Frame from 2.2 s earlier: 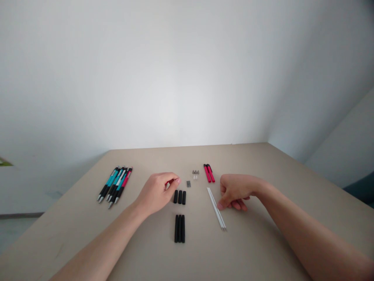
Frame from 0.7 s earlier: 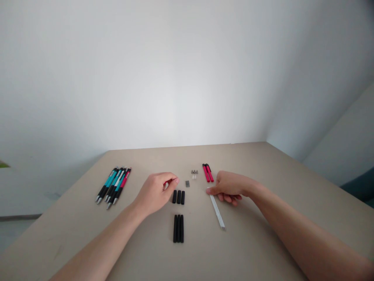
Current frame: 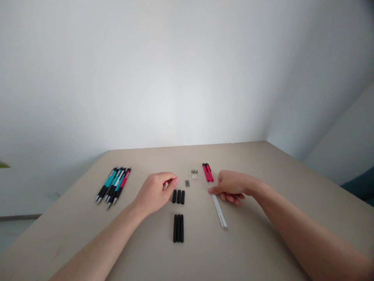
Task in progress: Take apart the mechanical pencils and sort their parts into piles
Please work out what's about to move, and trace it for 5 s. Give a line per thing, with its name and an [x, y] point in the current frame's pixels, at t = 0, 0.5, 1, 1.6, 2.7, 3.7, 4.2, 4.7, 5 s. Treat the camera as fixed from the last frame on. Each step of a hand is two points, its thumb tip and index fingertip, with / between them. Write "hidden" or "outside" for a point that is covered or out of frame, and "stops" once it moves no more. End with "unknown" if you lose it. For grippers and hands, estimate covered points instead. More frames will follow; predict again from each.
pink pen barrel: hidden [172, 185] [178, 180] [182, 177] [171, 168] [172, 168] [172, 168] [181, 174] [189, 172]
small white plastic piece: hidden hidden hidden hidden [199, 167] [196, 176] stops
left hand: [177, 180]/[177, 187] [171, 195]/[185, 169] [180, 184]/[185, 169] [180, 179]/[179, 173] [169, 172]/[166, 167] [169, 173]/[168, 168] [169, 173]/[168, 167] [177, 177]/[176, 174] [179, 178]/[178, 173]
right hand: [209, 193]/[225, 199] [196, 176]/[199, 179] [187, 179]/[184, 181] [187, 183]/[183, 184] [202, 168]/[199, 169] [199, 176]/[197, 177] [200, 171]/[196, 171] [192, 178]/[187, 173] [198, 172]/[193, 170]

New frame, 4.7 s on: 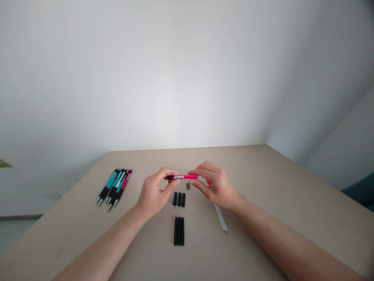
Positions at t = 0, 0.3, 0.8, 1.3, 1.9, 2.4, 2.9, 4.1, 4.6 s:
pink pen barrel: [182, 177] [190, 175] [218, 165] [217, 174] [214, 175] [214, 175] [211, 169] stops
pink mechanical pencil: [123, 187] [123, 187] [123, 187] [123, 187] [123, 187] [123, 187] [120, 188] [154, 167] [182, 183]
black rubber grip: [119, 197] [119, 197] [119, 197] [119, 197] [119, 197] [119, 197] hidden hidden [192, 182]
left hand: [178, 180]/[177, 177] [179, 181]/[179, 176] [174, 176]/[174, 172] [172, 176]/[173, 172] [171, 175]/[172, 171] [168, 174]/[171, 172] [147, 176]/[142, 168] [154, 170]/[158, 167] [180, 186]/[183, 183]
right hand: [192, 182]/[188, 176] [198, 175]/[194, 173] [227, 169]/[225, 170] [220, 172]/[222, 176] [217, 175]/[219, 179] [215, 171]/[219, 177] [214, 168]/[218, 175] [207, 166]/[209, 172] [194, 177]/[198, 189]

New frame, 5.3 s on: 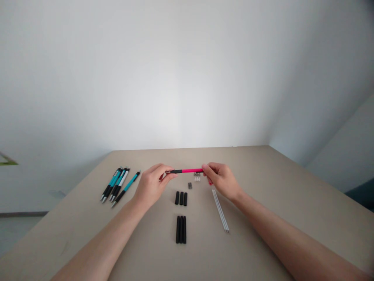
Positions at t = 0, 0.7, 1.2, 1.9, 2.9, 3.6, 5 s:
pink mechanical pencil: [187, 171] [191, 170] [168, 167] [178, 182] [178, 183] [178, 177] [180, 177]
silver cone tip: [168, 172] [169, 168] [170, 165] [189, 181] [190, 182] [202, 170] [201, 174]
black rubber grip: [176, 172] [182, 173] [167, 168] [184, 181] [185, 181] [181, 176] [182, 175]
left hand: [176, 175]/[173, 173] [176, 171]/[171, 186] [173, 171]/[177, 164] [185, 185]/[186, 185] [184, 184]/[186, 185] [178, 179]/[186, 173] [178, 179]/[186, 173]
right hand: [203, 165]/[206, 179] [206, 166]/[205, 170] [193, 178]/[193, 178] [192, 181]/[190, 187] [192, 181]/[193, 186] [207, 170]/[202, 171] [205, 174]/[199, 170]

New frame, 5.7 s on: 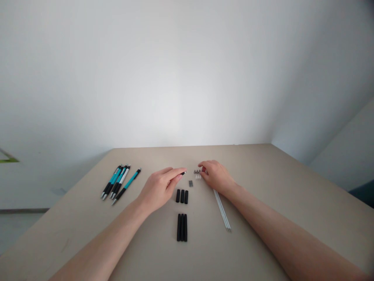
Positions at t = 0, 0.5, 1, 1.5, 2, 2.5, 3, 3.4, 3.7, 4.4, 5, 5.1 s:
pink mechanical pencil: [181, 175] [181, 175] [181, 175] [177, 183] [177, 180] [182, 180] [178, 180] stops
black rubber grip: [182, 173] [182, 173] [183, 173] [184, 181] [187, 176] stops
left hand: [180, 176]/[187, 171] [180, 177]/[187, 172] [180, 176]/[187, 171] [185, 183]/[187, 183] [182, 180]/[184, 179] [183, 180]/[178, 192] [183, 181]/[183, 184] [183, 180]/[183, 183] [183, 181]/[183, 183] [183, 181]/[184, 182] [183, 182]/[184, 185] [182, 182]/[183, 185]
right hand: [202, 171]/[199, 167] [202, 171]/[198, 167] [204, 169]/[200, 165] [191, 179]/[190, 183] [193, 173]/[198, 182] [192, 176]/[191, 178] [190, 178]/[191, 180] [191, 179]/[191, 179] [192, 179]/[192, 179] [192, 177]/[191, 181] [191, 178]/[188, 182] [191, 178]/[187, 181]

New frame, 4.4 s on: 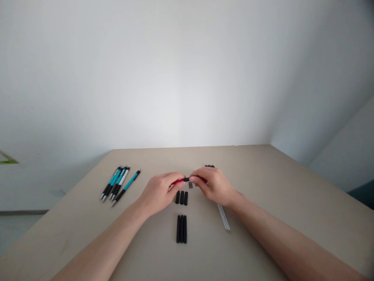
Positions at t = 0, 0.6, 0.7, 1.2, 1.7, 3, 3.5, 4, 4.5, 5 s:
black rubber grip: [188, 180] [187, 180] [187, 180] [188, 178] [201, 172] [190, 208] [188, 197] stops
left hand: [183, 182]/[184, 183] [182, 183]/[183, 187] [182, 183]/[183, 187] [181, 181]/[182, 187] [176, 179]/[177, 183] [176, 176]/[176, 183] [178, 181]/[176, 189] [178, 182]/[177, 190] stops
right hand: [192, 179]/[190, 182] [190, 180]/[187, 184] [190, 179]/[187, 183] [192, 179]/[189, 179] [201, 175]/[199, 174] [194, 218]/[193, 205] [188, 206]/[189, 195] stops

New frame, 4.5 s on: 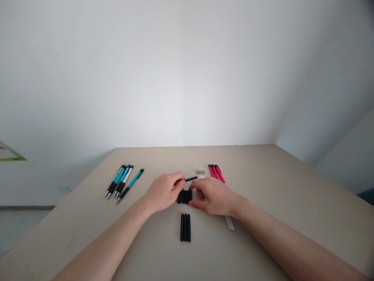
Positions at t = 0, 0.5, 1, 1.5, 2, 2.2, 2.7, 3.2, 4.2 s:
pink mechanical pencil: [178, 183] [178, 183] [177, 182] [178, 181] [178, 181] [178, 181] [177, 179] [176, 178] [175, 175]
black inner tube: [191, 179] [191, 179] [191, 178] [192, 176] [193, 176] [194, 175] [193, 175] [197, 170] [199, 167]
left hand: [184, 181]/[183, 189] [184, 181]/[183, 189] [184, 181]/[183, 189] [185, 180]/[185, 186] [185, 181]/[185, 186] [186, 181]/[186, 185] [184, 179]/[185, 180] [183, 176]/[186, 180] [179, 172]/[178, 182]
right hand: [192, 203]/[191, 192] [192, 204]/[191, 193] [191, 206]/[190, 191] [199, 174]/[203, 183] [201, 174]/[204, 182] [202, 174]/[202, 180] [202, 177]/[197, 175] [205, 170]/[202, 171] [206, 166]/[205, 170]

